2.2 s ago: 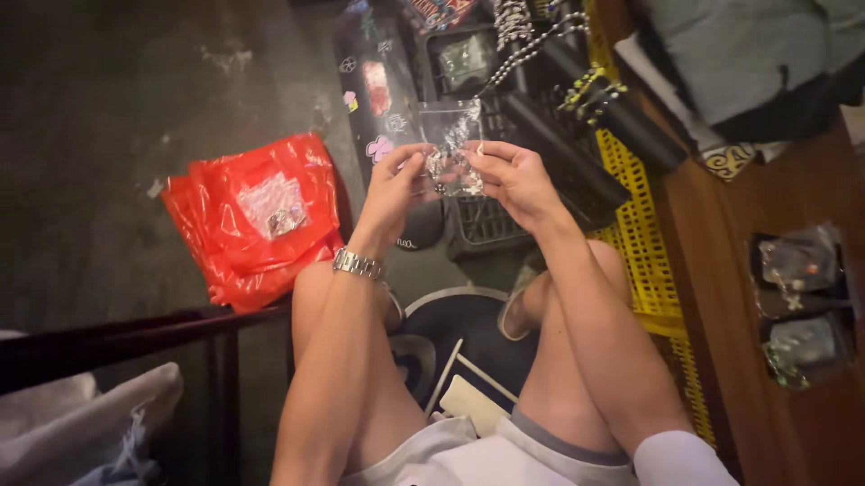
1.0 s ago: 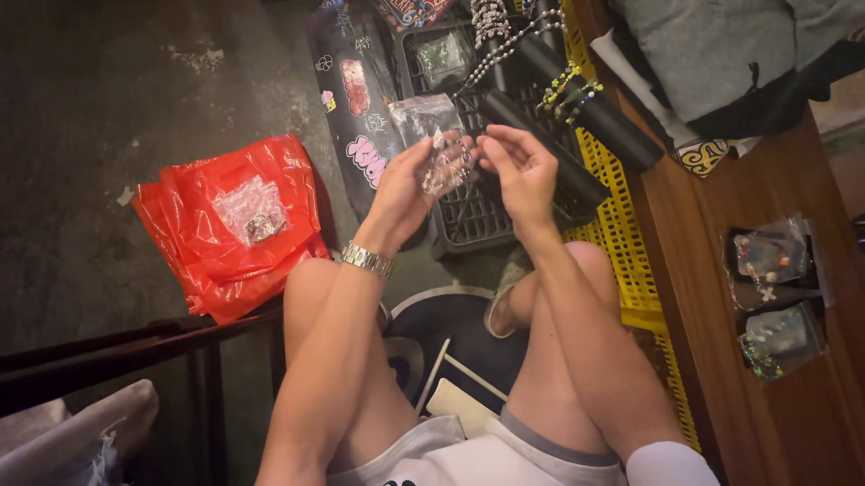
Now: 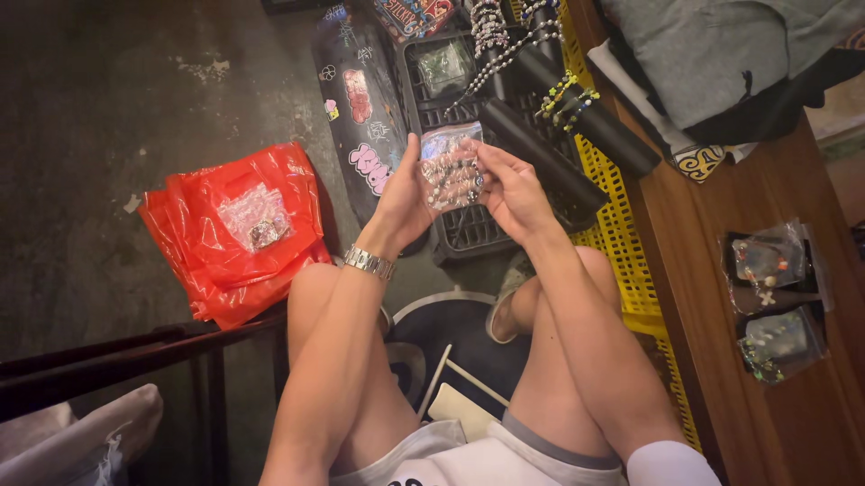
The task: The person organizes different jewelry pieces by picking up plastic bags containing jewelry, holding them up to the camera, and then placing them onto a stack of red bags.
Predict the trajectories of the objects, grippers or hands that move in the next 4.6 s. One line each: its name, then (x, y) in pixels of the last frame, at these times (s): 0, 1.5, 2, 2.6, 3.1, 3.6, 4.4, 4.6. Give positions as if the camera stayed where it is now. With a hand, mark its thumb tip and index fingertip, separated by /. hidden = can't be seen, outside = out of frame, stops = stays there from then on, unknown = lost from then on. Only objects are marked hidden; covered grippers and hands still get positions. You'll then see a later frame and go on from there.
clear zip bag with silver jewelry: (453, 167) (433, 143) (330, 113) (261, 233) stops
left hand: (413, 126)/(474, 147) (402, 108)/(435, 122) (300, 88)/(332, 104) (255, 245)/(249, 243) (237, 237)/(227, 240) (322, 108)/(327, 101) (480, 169)/(483, 164) (483, 169)/(485, 163)
right hand: (478, 147)/(468, 138) (455, 132)/(449, 122) (348, 109)/(346, 105) (266, 223)/(266, 217) (264, 210)/(270, 207) (390, 104)/(388, 99) (547, 160)/(541, 154) (534, 163)/(529, 157)

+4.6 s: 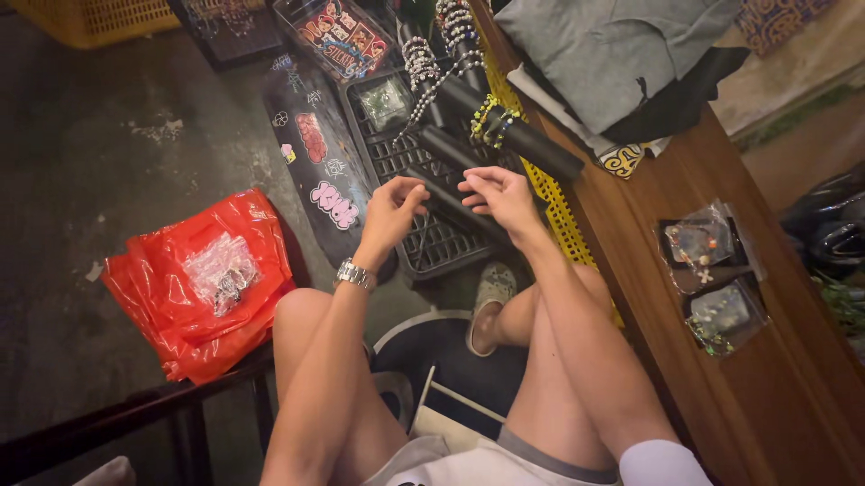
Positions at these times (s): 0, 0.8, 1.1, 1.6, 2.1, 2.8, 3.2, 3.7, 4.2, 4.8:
clear zip bag with green and yellow bead jewelry: (724, 319) (724, 319) (724, 319) (724, 319) (729, 321) (570, 186) (392, 187) (393, 208) (389, 199) (388, 203)
left hand: (422, 188)/(426, 183) (422, 186)/(426, 181) (536, 187)/(539, 181) (725, 315)/(704, 296) (707, 328)/(711, 290) (558, 178)/(557, 172) (370, 187)/(373, 180) (367, 206)/(367, 184) (401, 198)/(402, 183) (373, 187)/(410, 186)
right hand: (469, 177)/(465, 172) (477, 175)/(472, 168) (600, 193)/(596, 183) (745, 329)/(750, 345) (735, 330)/(744, 333) (598, 182)/(594, 179) (414, 171)/(411, 168) (403, 197)/(401, 189) (419, 191)/(389, 189) (409, 224)/(411, 209)

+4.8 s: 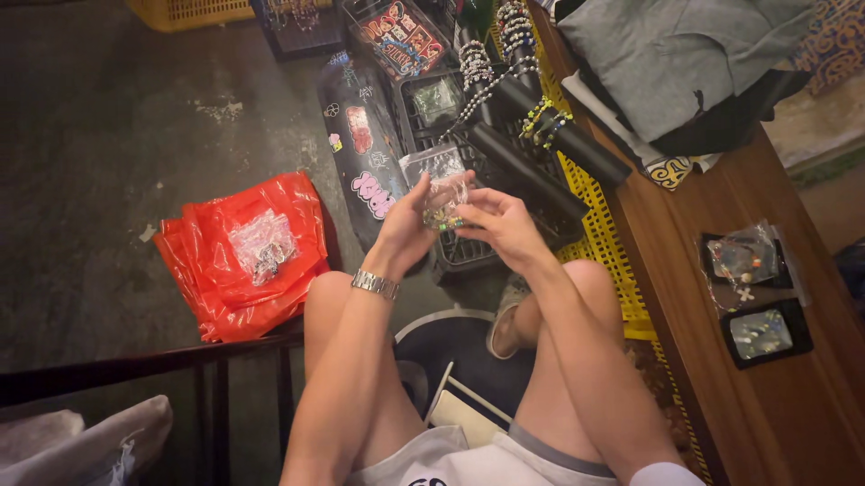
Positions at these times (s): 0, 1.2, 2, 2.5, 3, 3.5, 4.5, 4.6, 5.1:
clear zip bag with green and yellow bead jewelry: (439, 186) (456, 186) (460, 190) (462, 189) (435, 186) (295, 159) (273, 248) stops
left hand: (430, 168)/(461, 172) (447, 190)/(456, 176) (439, 175)/(467, 186) (439, 173)/(457, 191) (421, 170)/(441, 169) (285, 165)/(284, 159) (267, 230)/(264, 233) (278, 204)/(277, 207) (446, 177)/(448, 169)
right hand: (457, 208)/(459, 195) (461, 206)/(458, 175) (484, 182)/(474, 173) (486, 185)/(478, 172) (461, 176)/(453, 165) (313, 156)/(307, 150) (299, 197)/(302, 198) (312, 178)/(314, 177) (486, 180)/(485, 170)

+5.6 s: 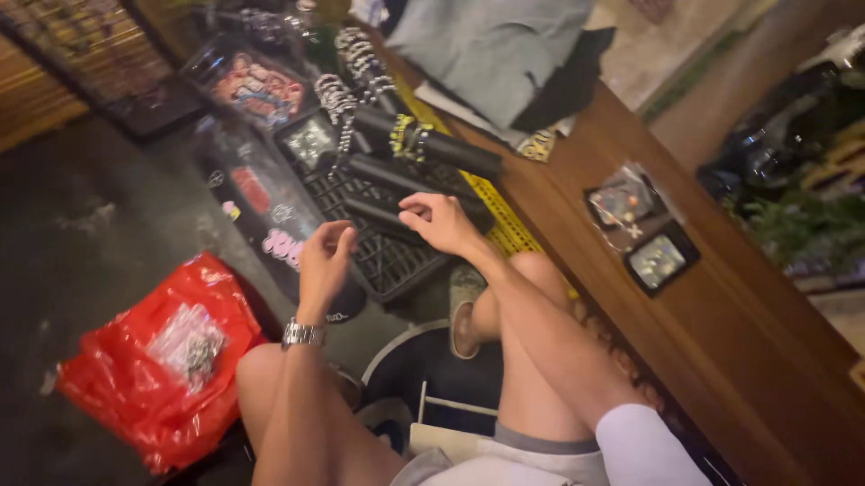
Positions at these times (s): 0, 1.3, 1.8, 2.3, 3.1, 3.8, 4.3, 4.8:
black window pouch with green bead jewelry: (660, 261) (690, 240) (510, 168) (309, 216) (284, 224) (296, 223) (311, 222) (310, 218)
left hand: (352, 229)/(353, 222) (674, 235)/(671, 233) (492, 160)/(496, 150) (297, 216)/(291, 203) (290, 216)/(300, 206) (285, 205)/(305, 189) (306, 219)/(285, 203) (303, 217)/(299, 207)
right hand: (404, 217)/(400, 206) (689, 245)/(713, 232) (530, 154)/(534, 140) (325, 204)/(328, 184) (314, 202)/(307, 192) (316, 214)/(317, 189) (331, 213)/(328, 189) (331, 210)/(327, 191)

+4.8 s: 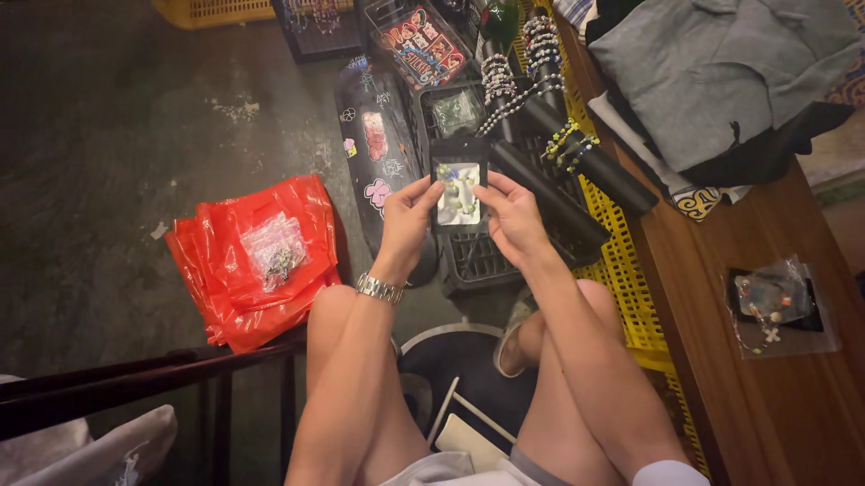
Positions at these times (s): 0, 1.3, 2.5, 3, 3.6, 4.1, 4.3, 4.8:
black window pouch with green bead jewelry: (458, 190) (453, 185) (303, 191) (274, 261) stops
left hand: (441, 184)/(438, 174) (440, 178)/(439, 165) (298, 192)/(287, 185) (264, 266)/(260, 263) (323, 181)/(319, 177) (500, 207)/(502, 195) (511, 233)/(510, 222) (753, 287)/(750, 272)
right hand: (472, 189)/(473, 170) (466, 185)/(469, 164) (310, 190)/(317, 181) (284, 259)/(288, 252) (330, 199)/(332, 195) (557, 206)/(555, 199) (586, 225)/(583, 218) (819, 339)/(820, 339)

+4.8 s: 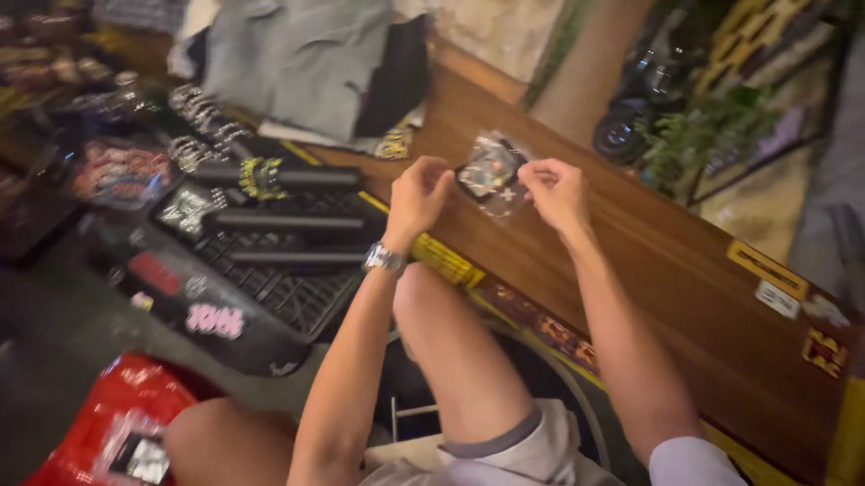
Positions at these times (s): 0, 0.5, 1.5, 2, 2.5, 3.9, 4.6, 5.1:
clear zip bag with orange and white bead bracelet: (489, 165) (495, 165) (272, 235) (202, 298) (206, 273) (232, 276) (226, 274) (212, 271)
left hand: (452, 174)/(447, 164) (484, 168)/(476, 160) (246, 240)/(260, 227) (177, 309)/(179, 292) (208, 286)/(208, 267) (211, 290)/(224, 274) (202, 289)/(215, 274) (187, 294)/(200, 277)
right hand: (520, 171)/(525, 170) (514, 168)/(523, 171) (285, 206)/(279, 198) (225, 294)/(222, 275) (223, 321)/(194, 298) (242, 265)/(237, 260) (242, 264)/(237, 259) (240, 259)/(232, 251)

